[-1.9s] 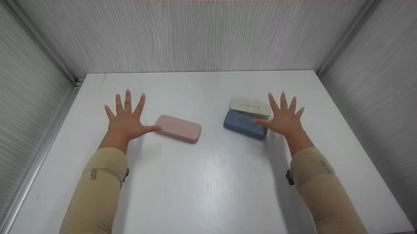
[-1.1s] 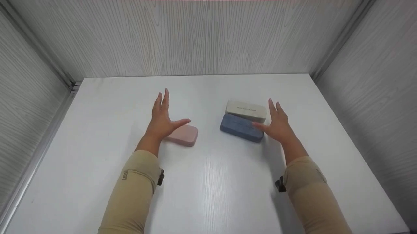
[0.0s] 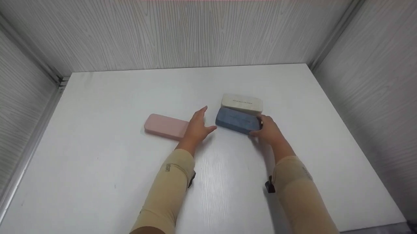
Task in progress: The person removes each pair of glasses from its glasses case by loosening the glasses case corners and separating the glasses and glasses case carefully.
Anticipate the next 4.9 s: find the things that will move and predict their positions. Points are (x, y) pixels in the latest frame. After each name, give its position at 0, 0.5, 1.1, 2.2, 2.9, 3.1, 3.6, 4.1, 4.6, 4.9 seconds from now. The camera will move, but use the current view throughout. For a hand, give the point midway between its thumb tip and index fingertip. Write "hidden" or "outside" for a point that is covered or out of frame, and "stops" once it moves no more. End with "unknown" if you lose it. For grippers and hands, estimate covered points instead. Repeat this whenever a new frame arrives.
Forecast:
blue glasses case: (238, 122) (237, 124) (238, 124) (223, 127) (215, 139) stops
left hand: (209, 114) (216, 119) (215, 120) (199, 126) (190, 139) stops
right hand: (250, 121) (250, 121) (253, 124) (239, 124) (231, 136) (231, 134) stops

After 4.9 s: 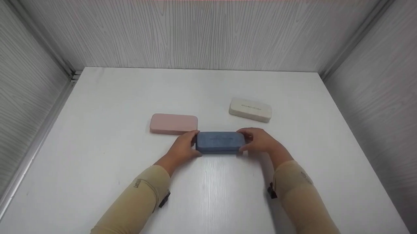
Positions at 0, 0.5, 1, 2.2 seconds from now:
right hand: (235, 138) (235, 133) (236, 129) (243, 118)

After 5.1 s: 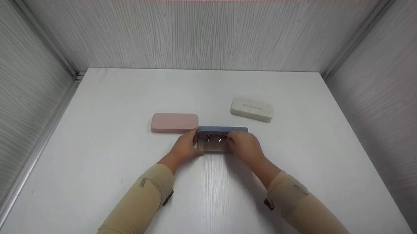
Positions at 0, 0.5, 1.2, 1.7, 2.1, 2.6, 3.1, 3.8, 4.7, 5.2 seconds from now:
clear-lens eyeglasses: (223, 138) (246, 129) (271, 131) (275, 134) stops
right hand: (227, 137) (245, 126) (270, 128) (274, 129) (273, 129) (271, 123) (249, 118) (236, 126) (236, 131) (236, 134)

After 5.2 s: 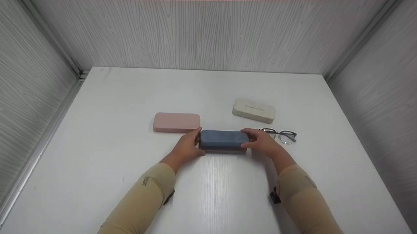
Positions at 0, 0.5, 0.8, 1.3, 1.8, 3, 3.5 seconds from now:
blue glasses case: (224, 142) (224, 142) (224, 142) (224, 139) (224, 133) (217, 125) (217, 126)
left hand: (200, 137) (201, 137) (201, 138) (201, 136) (202, 130) (195, 121) (195, 122)
right hand: (237, 135) (237, 138) (237, 139) (236, 136) (238, 129) (230, 121) (230, 122)

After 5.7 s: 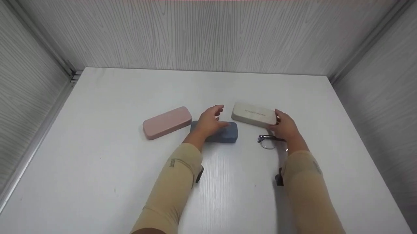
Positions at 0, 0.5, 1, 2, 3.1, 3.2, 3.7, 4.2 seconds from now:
cream glasses case: (254, 115) (253, 116) (253, 116) (249, 116) (218, 144) (216, 147) (213, 156) (213, 156)
left hand: (224, 111) (225, 111) (225, 112) (225, 110) (194, 142) (192, 147) (190, 154) (190, 154)
right hand: (269, 115) (266, 118) (266, 118) (263, 116) (234, 141) (232, 144) (229, 153) (228, 154)

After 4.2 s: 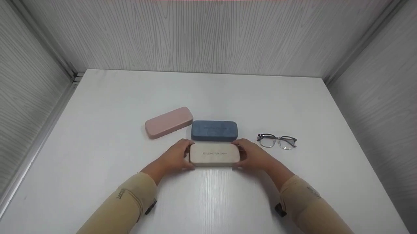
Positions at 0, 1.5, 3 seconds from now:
right hand: (229, 152) (228, 144) (237, 135)

